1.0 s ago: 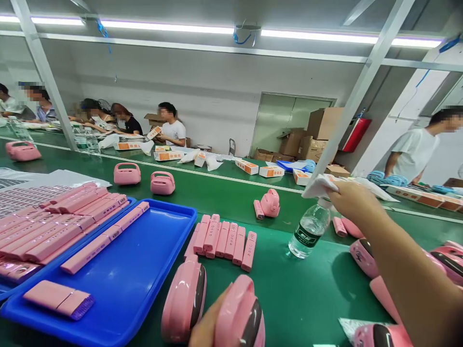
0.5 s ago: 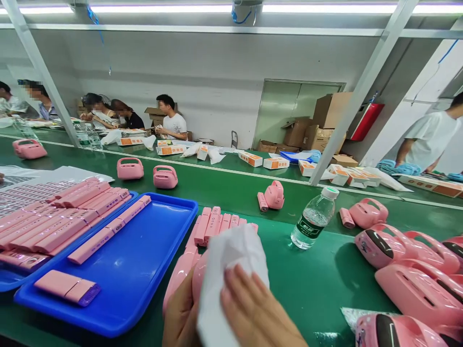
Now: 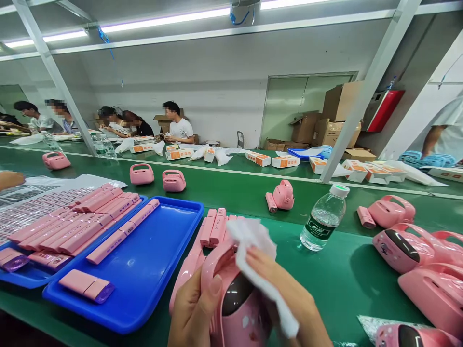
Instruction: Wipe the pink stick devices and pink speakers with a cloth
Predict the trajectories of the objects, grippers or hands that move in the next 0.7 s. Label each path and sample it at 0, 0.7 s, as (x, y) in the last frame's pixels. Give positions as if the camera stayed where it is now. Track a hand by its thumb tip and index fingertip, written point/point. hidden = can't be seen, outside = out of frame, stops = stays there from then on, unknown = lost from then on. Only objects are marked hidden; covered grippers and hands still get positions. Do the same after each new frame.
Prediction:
white cloth: (259, 260) (297, 285)
pink speaker with handle: (235, 299) (245, 278)
left hand: (221, 270)/(230, 252) (216, 234)/(228, 226)
right hand: (256, 298)/(240, 267) (289, 298)/(266, 257)

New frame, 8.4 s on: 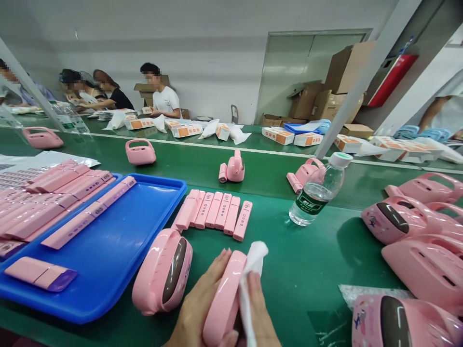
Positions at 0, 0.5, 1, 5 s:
pink speaker with handle: (226, 299) (223, 333) outside (275, 292)
left hand: (237, 322)/(229, 262) (185, 296)/(212, 274) (208, 282)/(235, 276) unknown

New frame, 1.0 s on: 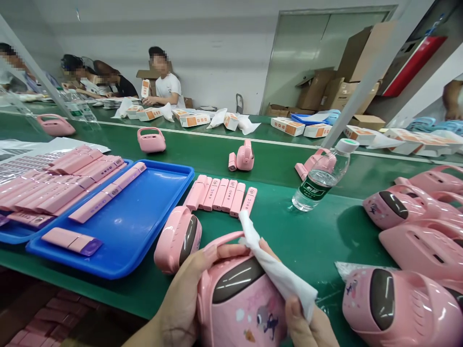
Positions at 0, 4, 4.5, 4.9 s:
white cloth: hidden (313, 260) (297, 241) (286, 228)
pink speaker with handle: (242, 297) (276, 262) hidden hidden

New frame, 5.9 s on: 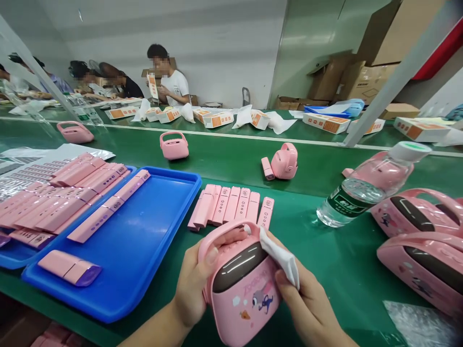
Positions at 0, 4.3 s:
white cloth: (281, 256) (299, 229)
pink speaker with handle: (240, 284) (229, 272)
left hand: (221, 242)/(240, 230) (200, 252)/(220, 227)
right hand: (272, 274)/(258, 240) (279, 260)/(254, 235)

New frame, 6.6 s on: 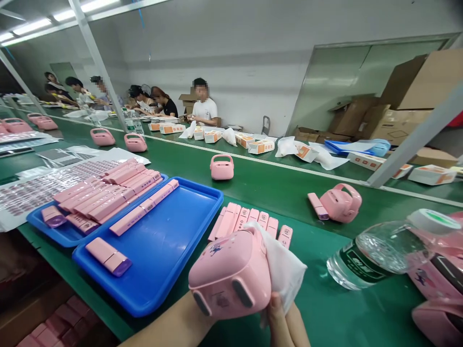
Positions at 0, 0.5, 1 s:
pink speaker with handle: hidden (252, 271) (288, 272)

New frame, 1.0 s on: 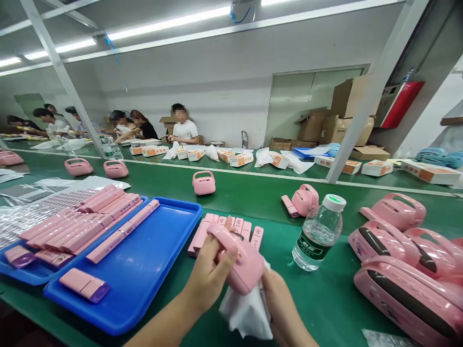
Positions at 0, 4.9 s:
pink speaker with handle: (239, 258) (223, 283)
left hand: (237, 246)/(239, 229) (232, 263)/(246, 265)

